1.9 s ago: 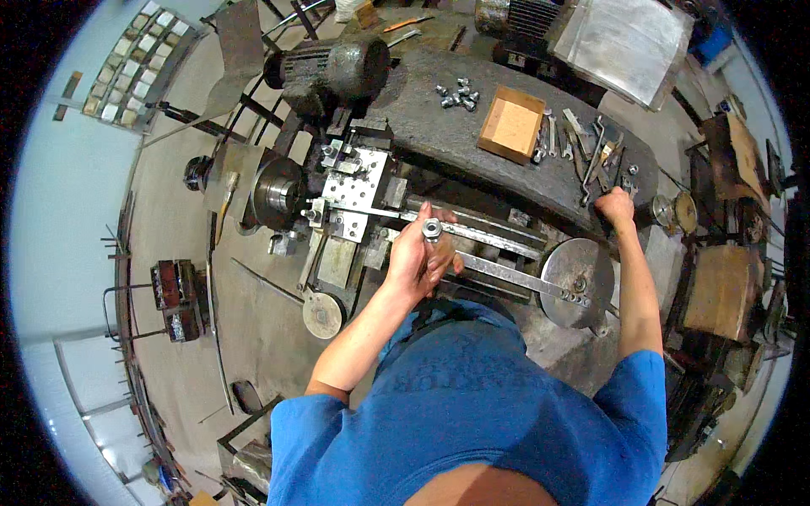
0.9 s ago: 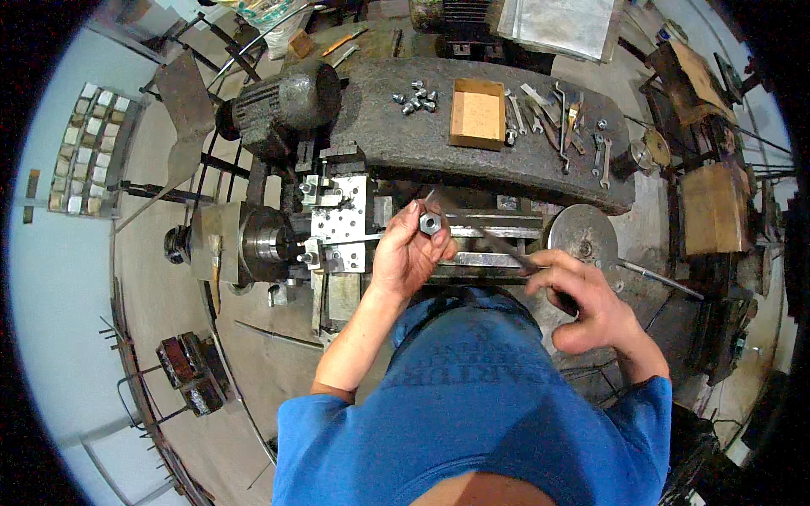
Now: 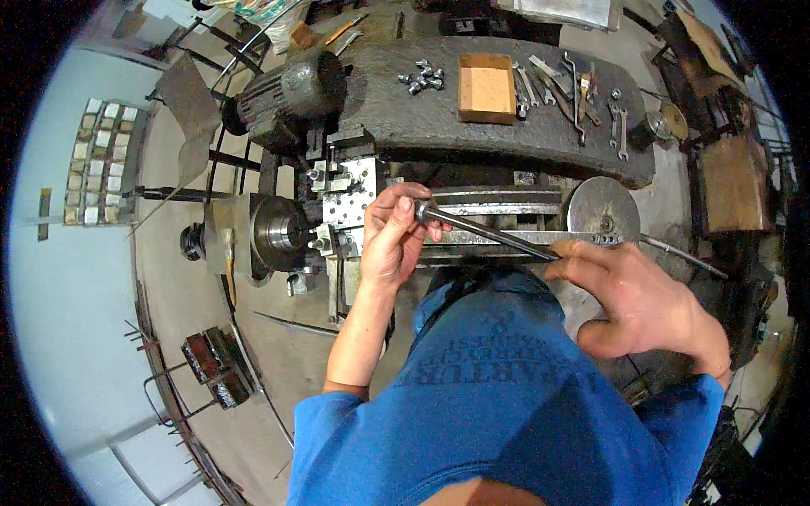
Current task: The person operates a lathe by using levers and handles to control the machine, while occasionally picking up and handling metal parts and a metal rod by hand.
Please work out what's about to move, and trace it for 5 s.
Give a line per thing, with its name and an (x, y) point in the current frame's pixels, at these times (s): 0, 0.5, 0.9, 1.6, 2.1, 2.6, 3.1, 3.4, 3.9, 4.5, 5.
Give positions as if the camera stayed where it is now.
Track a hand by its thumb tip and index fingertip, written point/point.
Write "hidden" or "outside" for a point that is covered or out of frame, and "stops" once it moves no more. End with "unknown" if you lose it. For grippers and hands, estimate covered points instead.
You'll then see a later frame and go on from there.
dark round metal file: (494, 235) (521, 227) (528, 231) (514, 227) (507, 213) (506, 209) (510, 210) (513, 217) (512, 221) (501, 222) (478, 223)
left hand: (401, 200)/(426, 193) (419, 214)/(429, 189) (425, 223)/(426, 195) (412, 213)/(423, 192) (410, 208)/(420, 184) (418, 209)/(420, 183) (422, 210)/(424, 185) (428, 214)/(430, 189) (431, 216)/(430, 193) (414, 215)/(417, 192) (430, 221)/(432, 199)
right hand: (588, 327)/(564, 273) (610, 327)/(592, 276) (605, 338)/(598, 283) (600, 328)/(585, 270) (598, 320)/(576, 258) (604, 311)/(578, 258) (608, 309)/(579, 259) (610, 313)/(586, 261) (603, 313)/(588, 269) (601, 311)/(572, 258) (573, 299)/(532, 244)

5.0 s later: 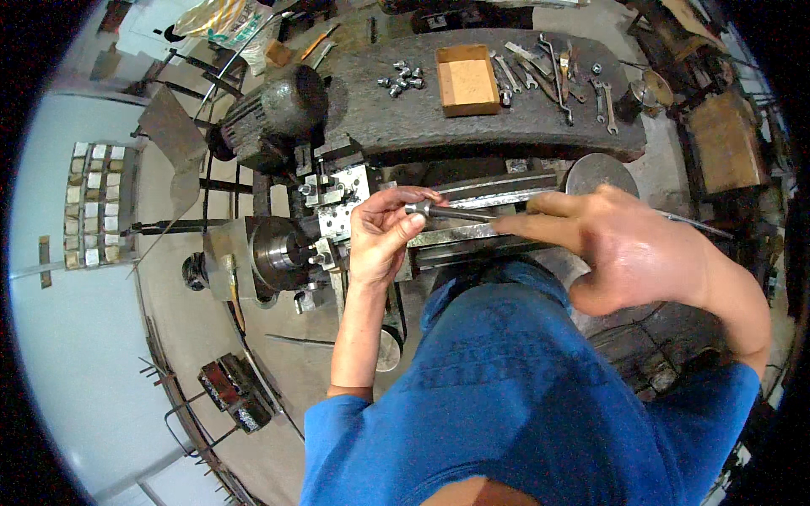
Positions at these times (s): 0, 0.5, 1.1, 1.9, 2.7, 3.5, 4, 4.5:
shiny hex metal fitting: (420, 209) (446, 214) (446, 209) (447, 205) (369, 104) (428, 91) (460, 86) (460, 86)
dark round metal file: (475, 218) hidden hidden hidden (589, 69) (590, 100) stops
left hand: (427, 222)/(426, 199) (453, 226)/(451, 202) (448, 221)/(446, 196) (451, 216)/(450, 192) (388, 100)/(376, 106) (469, 89)/(462, 86) (400, 78)/(392, 65) (297, 168)/(294, 153)
right hand: (582, 282)/(533, 232) (544, 271)/(484, 212) (548, 268)/(484, 211) (541, 265)/(479, 207) (587, 101)/(582, 79) (542, 129)/(534, 108) (541, 131)/(533, 114) (522, 127)/(514, 111)

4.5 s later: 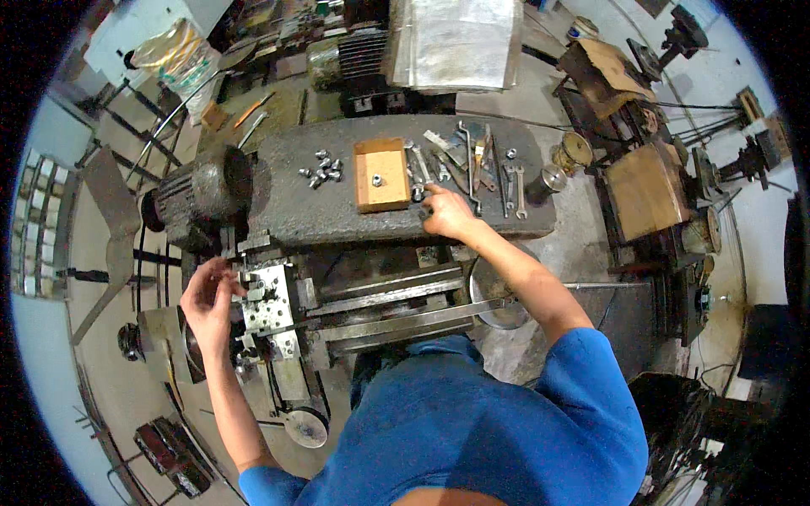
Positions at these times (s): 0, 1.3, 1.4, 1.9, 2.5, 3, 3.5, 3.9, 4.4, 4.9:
shiny hex metal fitting: (418, 196) (398, 259) (394, 273) (379, 296) (345, 320) (341, 383) (308, 415) (233, 326) hidden hidden
long steel chuck lever: (190, 424) (190, 424) (190, 424) (190, 424) (190, 424) (190, 424) (190, 424) (191, 452) (199, 439) (183, 443)
left hand: (225, 276)/(222, 260) (336, 307)/(335, 282) (356, 307)/(355, 278) (380, 310)/(377, 283) (355, 329)/(346, 304) (348, 388)/(346, 372) (314, 423)/(303, 406) (217, 474)/(205, 466) (223, 457)/(218, 454) (189, 453)/(185, 450)
right hand: (433, 222)/(427, 204) (442, 270)/(414, 258) (442, 281)/(409, 268) (437, 310)/(390, 286) (406, 342)/(368, 305) (378, 399)/(357, 390) (336, 408)/(327, 407) (244, 328)/(245, 316) (228, 323)/(235, 317) (237, 335)/(235, 324)

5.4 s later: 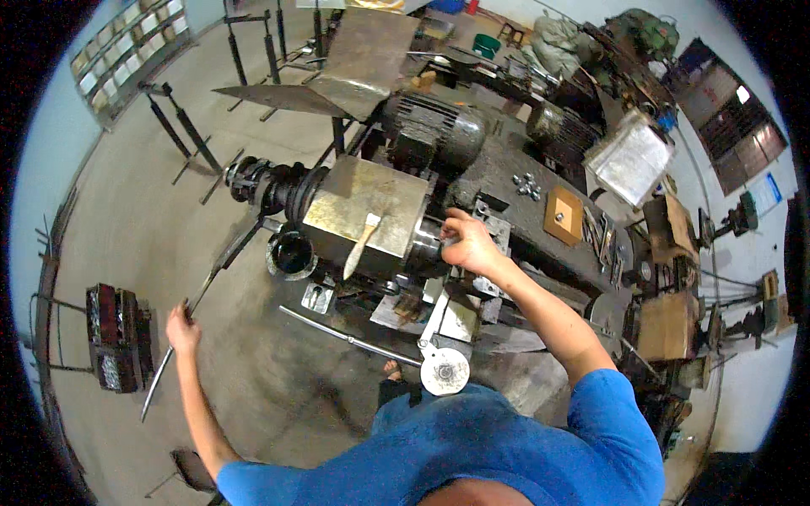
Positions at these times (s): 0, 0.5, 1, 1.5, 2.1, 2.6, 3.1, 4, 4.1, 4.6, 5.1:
steel lever with large grey disc: (606, 318) (606, 318) (606, 318) (606, 318) (606, 318) (606, 318) (599, 327) (599, 327) (599, 327) (603, 328) (585, 319)
lathe tool carriage with perforated plate: (489, 245) (489, 245) (489, 245) (489, 245) (489, 245) (489, 245) (467, 257) (456, 256) (453, 255) (453, 255) (432, 241)
left hand: (186, 320)/(184, 304) (312, 326)/(306, 332) (466, 209)/(458, 213) (461, 211)/(455, 212) (455, 213)/(444, 210) (458, 215)/(442, 201) (454, 230)/(446, 229) (281, 320)/(283, 322) (293, 320)/(286, 318) (294, 310)/(288, 295) (293, 306)/(294, 310)
right hand: (450, 250)/(447, 236) (536, 284)/(529, 267) (571, 290)/(566, 276) (592, 323)/(588, 312) (590, 332)/(587, 322) (590, 335)/(586, 325) (627, 343)/(636, 328) (608, 377)/(617, 372) (607, 380)/(615, 373) (605, 383)/(615, 377) (604, 416)/(606, 418)

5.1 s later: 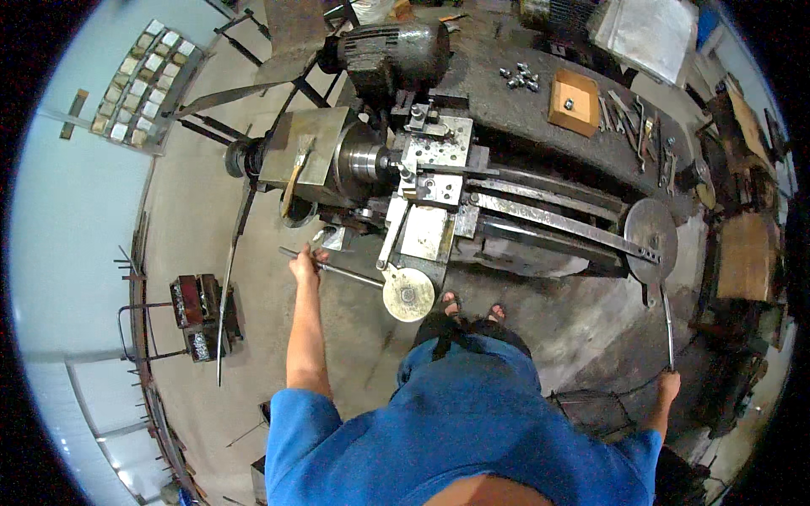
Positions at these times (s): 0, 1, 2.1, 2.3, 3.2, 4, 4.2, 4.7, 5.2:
lathe tool carriage with perforated plate: (437, 159) (446, 153) (451, 155) (445, 155) (448, 153) (440, 164) (437, 170) (462, 153) (462, 153)
left hand: (305, 244)/(309, 249) (313, 245)/(314, 244) (315, 244)/(314, 242) (313, 246)/(311, 244) (315, 244)/(316, 243) (317, 251)/(319, 252) (316, 258)/(319, 258) (325, 247)/(324, 247) (323, 248)/(321, 248)
right hand: (667, 371)/(669, 375) (651, 384)/(657, 388) (647, 388)/(654, 388) (642, 386)/(649, 388) (638, 391)/(647, 392) (696, 318)/(699, 324) (692, 319)/(698, 322) (665, 354)/(668, 360) (655, 360)/(656, 365)

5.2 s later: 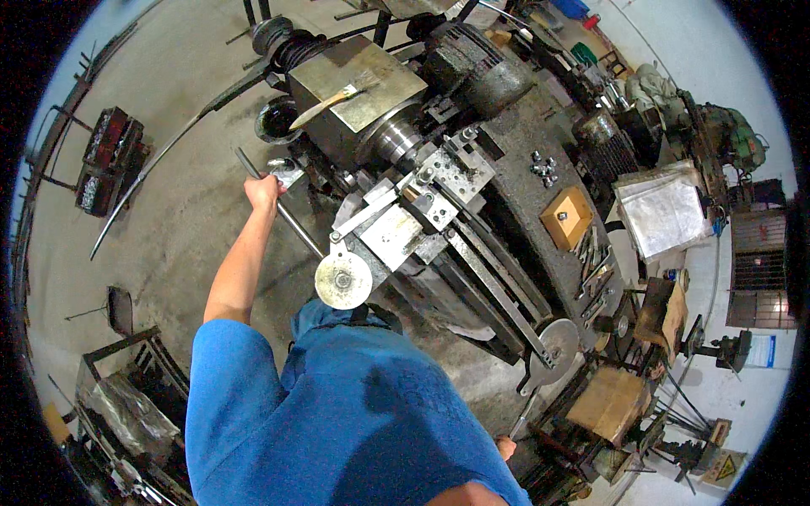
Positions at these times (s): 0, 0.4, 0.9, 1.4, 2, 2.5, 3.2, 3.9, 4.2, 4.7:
shiny hex metal fitting: (410, 157) (410, 157) (410, 157) (410, 157) (410, 157) (410, 157) (410, 157) (409, 169) (408, 175) (407, 187)
long steel chuck lever: (165, 152) (165, 152) (165, 152) (165, 152) (165, 152) (165, 152) (165, 152) (199, 181) (201, 178) (214, 169)
lathe tool carriage with perforated plate: (448, 182) (449, 182) (442, 179) (417, 185) (459, 183) stops
left hand: (272, 176)/(269, 175) (272, 176)/(269, 173) (268, 176)/(268, 174) (264, 182)/(267, 185) (255, 175)/(248, 172) (290, 174)/(282, 171) (257, 172)/(254, 160) (166, 214)/(166, 226) (181, 221)/(174, 226) (384, 184)/(391, 163)
right hand: (500, 438)/(500, 442) (495, 438)/(497, 444) (514, 415)/(517, 418) (571, 389)/(583, 387) (438, 437)/(442, 439) (431, 436)/(431, 432) (494, 256)/(498, 232) (395, 164)/(401, 155) (403, 166)/(408, 161) (401, 236)/(399, 205)

